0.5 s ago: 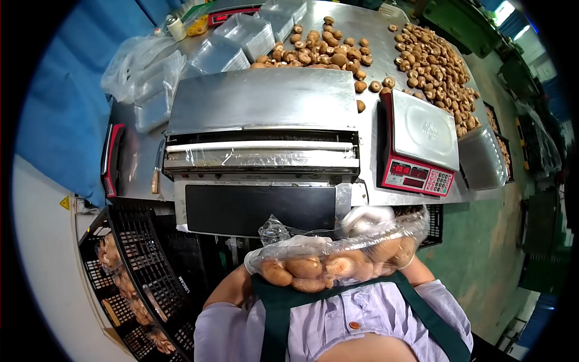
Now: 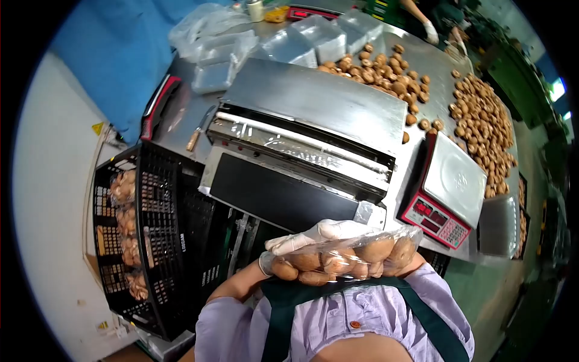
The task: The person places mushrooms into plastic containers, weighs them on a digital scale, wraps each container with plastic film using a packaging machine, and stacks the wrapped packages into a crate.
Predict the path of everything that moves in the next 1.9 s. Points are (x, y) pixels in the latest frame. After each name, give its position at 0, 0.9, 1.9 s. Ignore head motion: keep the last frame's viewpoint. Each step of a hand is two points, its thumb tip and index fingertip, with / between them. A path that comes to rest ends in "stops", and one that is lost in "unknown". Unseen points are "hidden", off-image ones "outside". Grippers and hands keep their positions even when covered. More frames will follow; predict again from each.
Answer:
film-wrapped mushroom package: (342, 256) (128, 205) (132, 222)
left hand: (313, 249)/(323, 244) (116, 224)/(126, 214) (127, 230)/(133, 238)
right hand: (345, 264)/(335, 264) (296, 222)/(294, 222) (294, 217)/(293, 218)

